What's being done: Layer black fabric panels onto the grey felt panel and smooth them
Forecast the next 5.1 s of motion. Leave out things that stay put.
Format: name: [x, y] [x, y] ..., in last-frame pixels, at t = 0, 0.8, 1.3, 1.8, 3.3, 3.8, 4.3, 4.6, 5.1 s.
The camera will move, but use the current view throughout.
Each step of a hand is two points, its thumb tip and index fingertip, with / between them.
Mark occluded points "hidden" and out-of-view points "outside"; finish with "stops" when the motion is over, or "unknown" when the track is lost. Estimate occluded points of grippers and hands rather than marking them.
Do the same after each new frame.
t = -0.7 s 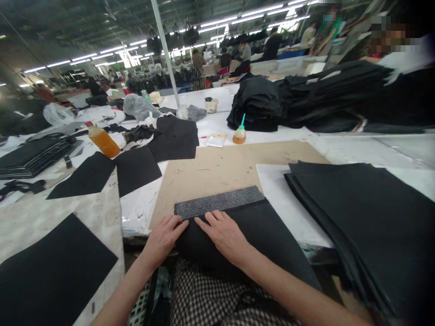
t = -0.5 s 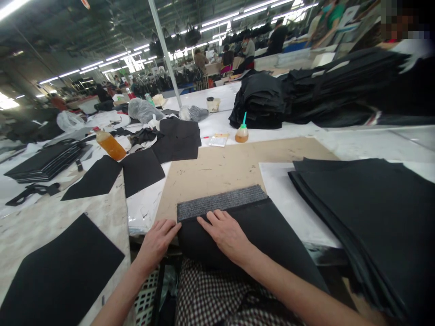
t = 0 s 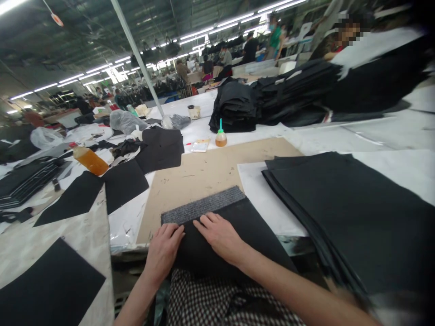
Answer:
black fabric panel: [228, 244] [226, 252] [283, 247] [362, 211] stops
black fabric panel: hidden hidden hidden [260, 257] [216, 250] [221, 247] [234, 250] stops
left hand: [183, 235]/[186, 227] [169, 236]/[173, 231] [208, 224]/[217, 215] [212, 222]/[209, 211] [175, 214]/[169, 197] [164, 208]/[165, 204] [234, 213]/[236, 211] [232, 212]/[235, 207] [238, 217]/[239, 221]
right hand: [207, 230]/[197, 222] [227, 230]/[231, 231] [334, 200]/[322, 203] [414, 180]/[414, 189] [253, 222]/[246, 202] [266, 232]/[248, 218] [261, 232]/[247, 225] [261, 232]/[247, 224] [262, 227]/[252, 224]

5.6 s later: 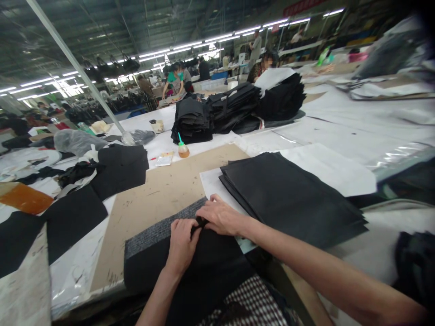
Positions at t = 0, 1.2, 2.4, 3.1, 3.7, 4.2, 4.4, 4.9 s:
black fabric panel: [192, 270] [186, 263] [193, 256] [186, 266] [182, 269] [178, 272] [176, 276] [174, 274]
left hand: [197, 228]/[198, 228] [141, 245]/[137, 233] [190, 224]/[198, 220] [191, 227]/[197, 220] [167, 241]/[177, 233] [157, 246]/[165, 237] [146, 253]/[155, 244] [141, 257]/[149, 246]
right hand: [205, 224]/[201, 217] [200, 223]/[201, 224] [211, 212]/[208, 215] [208, 222]/[199, 218] [202, 230]/[190, 223] [184, 241]/[172, 233] [183, 242]/[168, 234] [159, 253]/[151, 246]

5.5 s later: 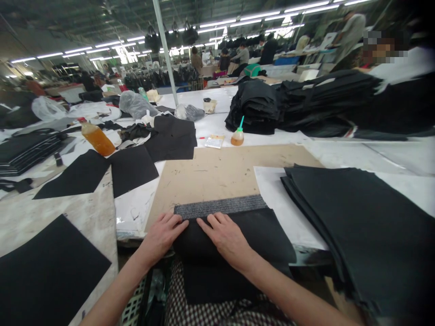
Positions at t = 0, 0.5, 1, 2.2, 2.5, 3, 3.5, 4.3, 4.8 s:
black fabric panel: [230, 254] [234, 254] [237, 258] [371, 235] [402, 235] stops
black fabric panel: hidden hidden hidden [248, 255] [246, 250] [249, 253] [247, 253] [247, 248] [250, 246]
left hand: [179, 231]/[189, 222] [177, 229]/[186, 222] [199, 229]/[200, 221] [224, 222]/[224, 216] [251, 215]/[252, 213] [253, 222]/[256, 225] [234, 221]/[234, 206] [251, 215]/[254, 210] [249, 212]/[253, 208]
right hand: [210, 230]/[198, 219] [210, 230]/[201, 221] [273, 228]/[255, 215] [429, 216]/[434, 222] [377, 209]/[367, 195] [267, 219]/[269, 204] [263, 221]/[272, 216] [271, 218]/[267, 209] [276, 207]/[269, 208]

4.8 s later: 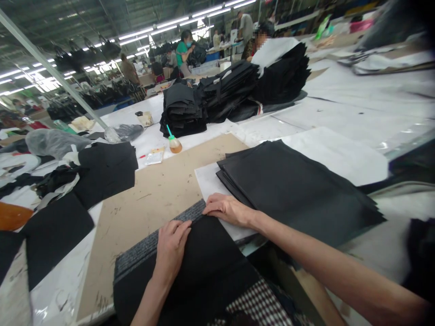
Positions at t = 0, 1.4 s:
black fabric panel: [190, 273] [184, 280]
left hand: [187, 229]/[191, 222] [172, 242]/[180, 233]
right hand: [207, 213]/[204, 216] [203, 234]/[190, 224]

